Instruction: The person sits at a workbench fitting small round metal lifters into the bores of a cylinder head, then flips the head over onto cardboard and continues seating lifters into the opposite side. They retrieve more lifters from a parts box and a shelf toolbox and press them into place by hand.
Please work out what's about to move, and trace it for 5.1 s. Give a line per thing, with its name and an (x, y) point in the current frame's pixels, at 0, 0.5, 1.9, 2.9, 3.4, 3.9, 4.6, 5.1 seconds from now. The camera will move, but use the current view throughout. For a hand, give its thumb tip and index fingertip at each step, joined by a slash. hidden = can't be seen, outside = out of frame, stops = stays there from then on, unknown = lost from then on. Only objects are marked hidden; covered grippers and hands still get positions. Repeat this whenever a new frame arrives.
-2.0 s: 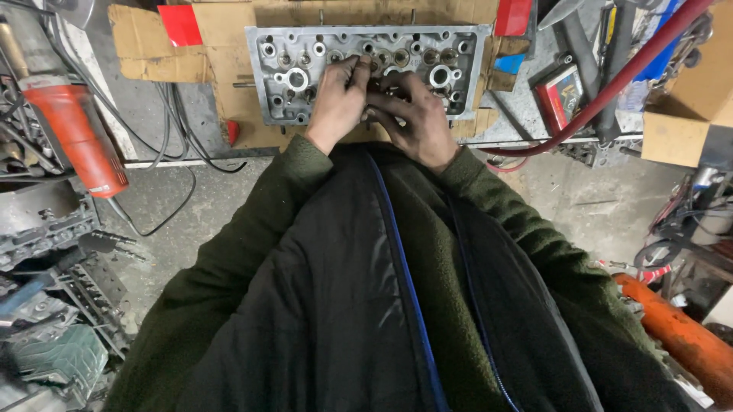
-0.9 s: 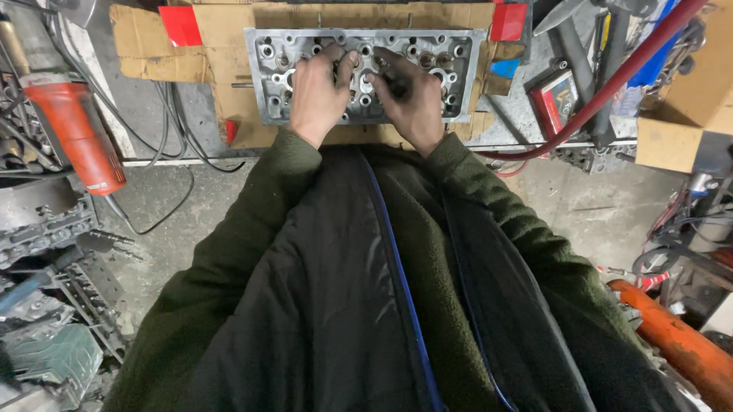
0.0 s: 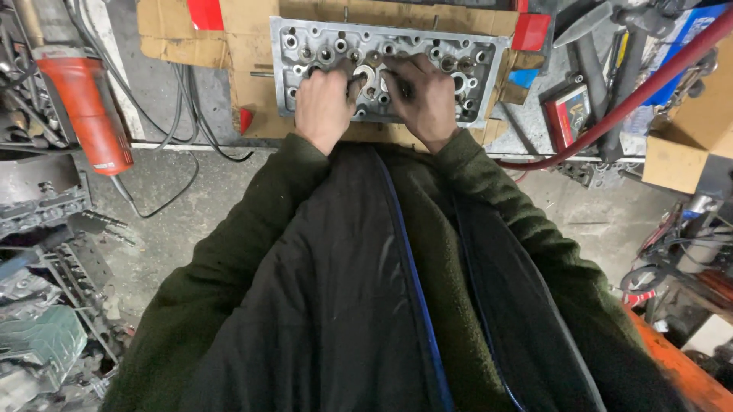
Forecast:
stack of small round metal washers: hidden hidden hidden hidden (306, 83) (273, 71) (314, 101) (389, 132)
left hand: (354, 88)/(343, 82) (330, 79)/(337, 75) (313, 67)/(309, 52) (286, 60)/(304, 45) (291, 59)/(311, 67) (290, 61)/(297, 84) (315, 99)/(322, 109) (386, 132)/(385, 131)
right hand: (384, 76)/(384, 61) (359, 87)/(366, 70) (363, 92)/(365, 75) (302, 110)/(304, 82) (307, 94)/(313, 86) (325, 52)/(330, 55) (329, 111)/(334, 101) (472, 113)/(475, 102)

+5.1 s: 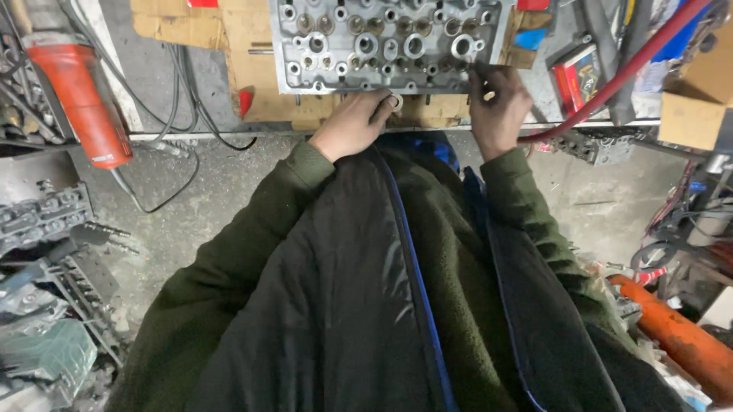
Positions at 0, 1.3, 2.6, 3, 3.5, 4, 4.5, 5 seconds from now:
stack of small round metal washers: (394, 102) (384, 113) (340, 115) (336, 102) (314, 97) (311, 86) hidden hidden
left hand: (392, 100)/(390, 102) (381, 86)/(391, 85) (343, 113)/(352, 105) (332, 103)/(342, 101) (316, 104)/(324, 68) (317, 101)/(309, 52) (290, 94)/(296, 43) (317, 85)/(334, 58)
right hand: (479, 75)/(481, 63) (400, 114)/(403, 96) (380, 68)/(385, 61) (349, 103)/(349, 94) (365, 63)/(367, 58) (346, 91)/(349, 79) (328, 79)/(330, 72) (339, 73)/(335, 47)

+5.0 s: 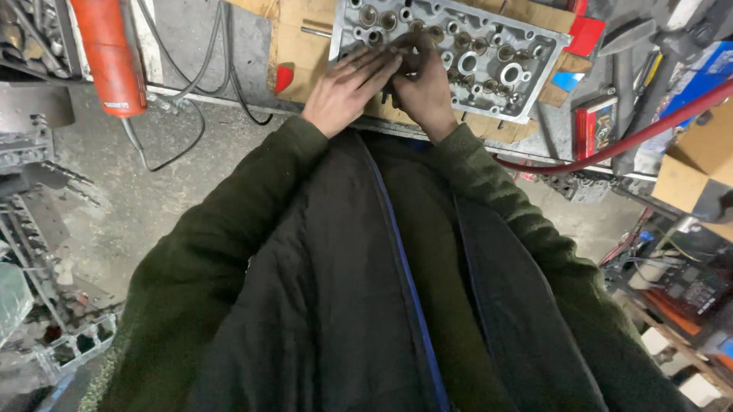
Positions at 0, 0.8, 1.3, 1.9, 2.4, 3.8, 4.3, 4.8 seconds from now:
left hand: (367, 80)/(394, 58) (360, 66)/(356, 51) (382, 78)/(365, 63) (548, 175)/(558, 155) (704, 333)/(723, 328) outside outside outside
right hand: (394, 74)/(397, 48) (381, 80)/(384, 51) (391, 96)/(399, 67) (580, 188)/(600, 170) (707, 358)/(730, 360) outside outside outside

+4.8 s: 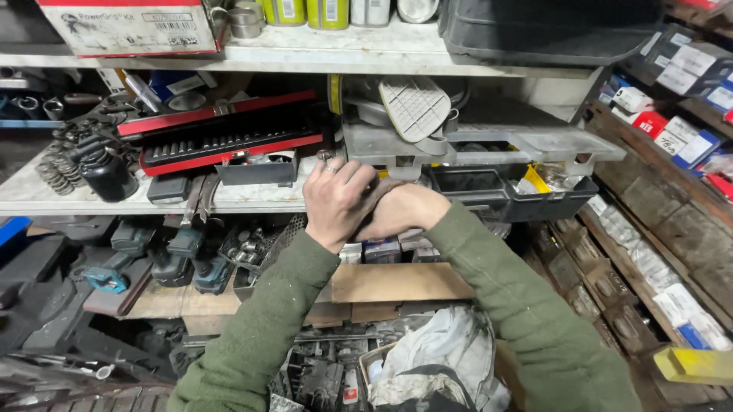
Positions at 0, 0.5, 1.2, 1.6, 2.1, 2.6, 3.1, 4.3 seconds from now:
grey plastic parts organizer box with clear lid: (481, 140) (488, 148) (488, 150) (484, 147) (478, 147) (471, 145) (383, 223) (383, 223)
left hand: (386, 181)/(367, 180) (359, 180)/(366, 175) (372, 172)/(365, 175) (371, 171)/(367, 172) (399, 195)/(385, 183) (345, 163)/(360, 145) (327, 225)/(338, 197) (341, 319)/(392, 281)
right hand: (360, 228)/(373, 219) (359, 229)/(367, 221) (364, 198)/(369, 200) (369, 195)/(371, 196) (382, 212)/(381, 208) (350, 202)/(360, 199) (385, 227)/(393, 243) (484, 299)/(449, 328)

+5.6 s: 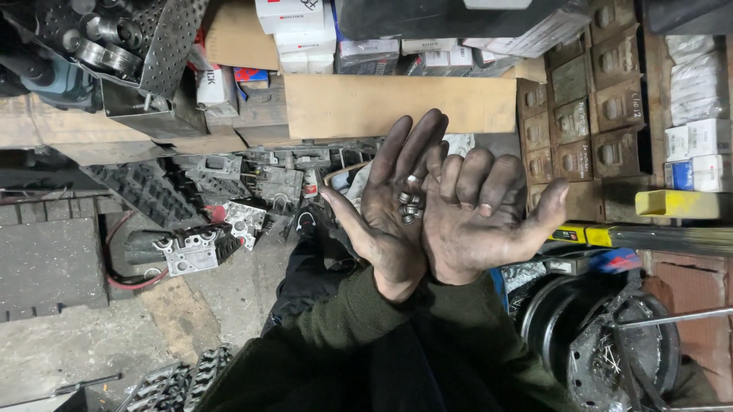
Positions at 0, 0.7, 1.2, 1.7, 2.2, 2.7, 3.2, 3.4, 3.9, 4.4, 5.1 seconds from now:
grey plastic parts organizer box with clear lid: (452, 16) (452, 16) (452, 16) (452, 16) (452, 16) (452, 16) outside outside hidden hidden hidden
handful of small round metal lifters: (410, 206) (399, 204) (392, 196) (392, 188) hidden hidden hidden hidden hidden hidden hidden
left hand: (319, 191)/(408, 120) (297, 202)/(373, 111) (549, 193)/(468, 193) (291, 174)/(375, 97) (370, 111)/(372, 157) (424, 2)/outside (394, 18)/outside outside unknown
right hand: (573, 187)/(488, 216) (572, 188)/(478, 215) (566, 187)/(465, 205) (557, 188)/(463, 201) (539, 165)/(491, 185) outside/(647, 91) outside/(621, 99) outside/(590, 76) outside (311, 51)/outside outside

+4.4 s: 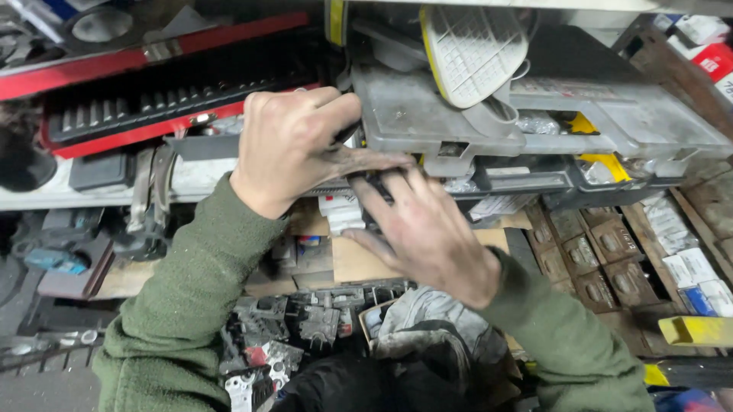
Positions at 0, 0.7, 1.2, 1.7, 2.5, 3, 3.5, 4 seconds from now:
left hand: (397, 160)/(331, 132) outside outside outside outside outside outside outside
right hand: (351, 233)/(354, 181) outside outside outside outside outside outside outside

